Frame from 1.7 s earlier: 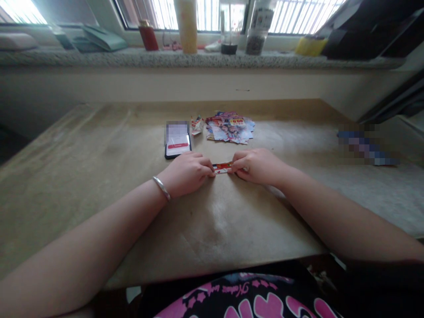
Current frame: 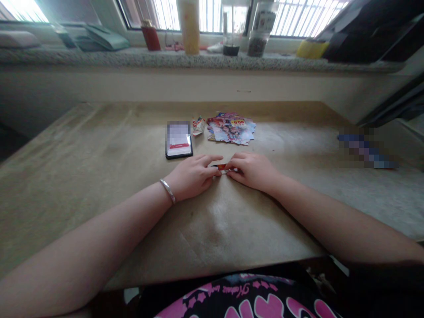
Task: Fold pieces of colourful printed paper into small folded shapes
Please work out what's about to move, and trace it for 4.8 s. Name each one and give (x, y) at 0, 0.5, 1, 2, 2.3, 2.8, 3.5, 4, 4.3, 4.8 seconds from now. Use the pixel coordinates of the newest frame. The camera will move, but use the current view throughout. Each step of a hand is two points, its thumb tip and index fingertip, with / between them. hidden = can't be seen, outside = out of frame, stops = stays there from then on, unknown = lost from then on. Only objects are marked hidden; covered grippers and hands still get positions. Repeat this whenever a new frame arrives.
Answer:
left hand: (214, 175)/(222, 174) (216, 176)/(222, 172) (217, 171)/(220, 169) (216, 170)/(220, 168) (215, 170)/(220, 166) (217, 171)/(214, 173) (213, 172)/(210, 173) (209, 171)/(209, 174) (209, 171)/(209, 173) (209, 172)/(213, 174)
right hand: (228, 172)/(227, 171) (228, 169)/(226, 170) (228, 163)/(225, 165) (227, 165)/(230, 165) (225, 168)/(229, 168) (224, 172)/(224, 171) (232, 171)/(231, 172) (236, 171)/(233, 173) (236, 170)/(235, 172) (231, 170)/(232, 173)

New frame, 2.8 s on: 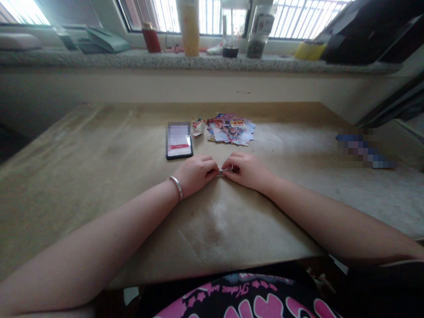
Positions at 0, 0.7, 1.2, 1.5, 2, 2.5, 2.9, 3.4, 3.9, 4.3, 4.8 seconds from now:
right hand: (225, 172)/(224, 171) (232, 171)/(231, 173) (236, 171)/(233, 173) (236, 170)/(235, 172) (231, 170)/(232, 173) (229, 172)/(232, 171) (230, 168)/(231, 168) (227, 171)/(228, 173) (226, 171)/(226, 172) (230, 179)/(228, 180) (229, 173)/(228, 176)

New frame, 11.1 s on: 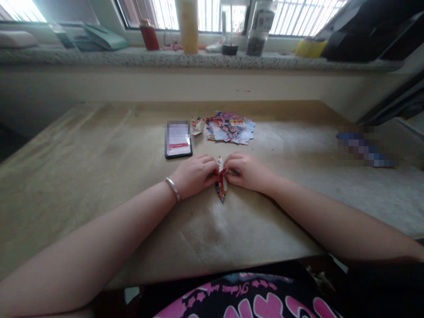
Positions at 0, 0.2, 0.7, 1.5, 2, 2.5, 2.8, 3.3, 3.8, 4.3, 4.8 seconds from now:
left hand: (218, 176)/(216, 174) (220, 175)/(216, 174) (219, 172)/(217, 172) (218, 172)/(213, 173) (216, 172)/(218, 170) (215, 173)/(225, 170) (215, 173)/(224, 170) (214, 174)/(223, 171) (211, 179)/(223, 174) (210, 184)/(224, 176) (207, 181)/(223, 177)
right hand: (227, 175)/(225, 176) (228, 176)/(226, 176) (226, 175)/(224, 176) (224, 170)/(229, 172) (225, 166)/(230, 170) (226, 166)/(230, 168) (226, 166)/(228, 163) (225, 167)/(228, 168) (228, 172)/(226, 173) (232, 174)/(227, 176) (236, 173)/(227, 178)

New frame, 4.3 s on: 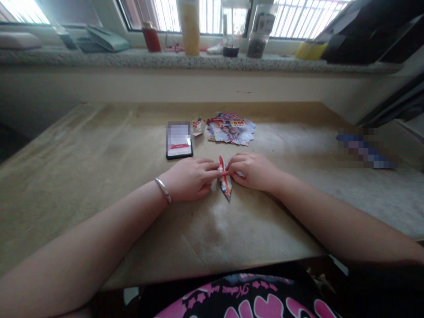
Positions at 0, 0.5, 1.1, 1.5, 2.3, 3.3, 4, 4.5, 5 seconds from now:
left hand: (210, 184)/(225, 177) (207, 181)/(223, 177) (209, 178)/(223, 178) (212, 177)/(224, 174) (217, 177)/(216, 168) (217, 176)/(219, 176) stops
right hand: (232, 174)/(227, 177) (237, 174)/(227, 178) (238, 175)/(230, 179) (237, 173)/(229, 177) (225, 180)/(222, 173) (230, 174)/(229, 175) (233, 172)/(222, 177) (229, 178)/(226, 175) (228, 178)/(226, 179)

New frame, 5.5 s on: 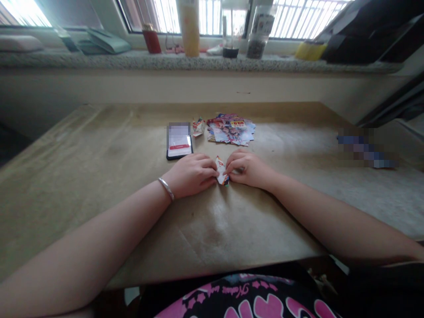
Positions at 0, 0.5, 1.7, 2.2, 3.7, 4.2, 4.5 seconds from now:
left hand: (217, 180)/(218, 178) (218, 177)/(212, 177) (219, 173)/(217, 175) (217, 170)/(216, 174) (210, 174)/(222, 173) stops
right hand: (228, 175)/(225, 177) (228, 176)/(224, 176) (225, 173)/(227, 175) (225, 171)/(228, 174) (226, 168)/(232, 171) (226, 167)/(227, 166) (224, 166)/(224, 164)

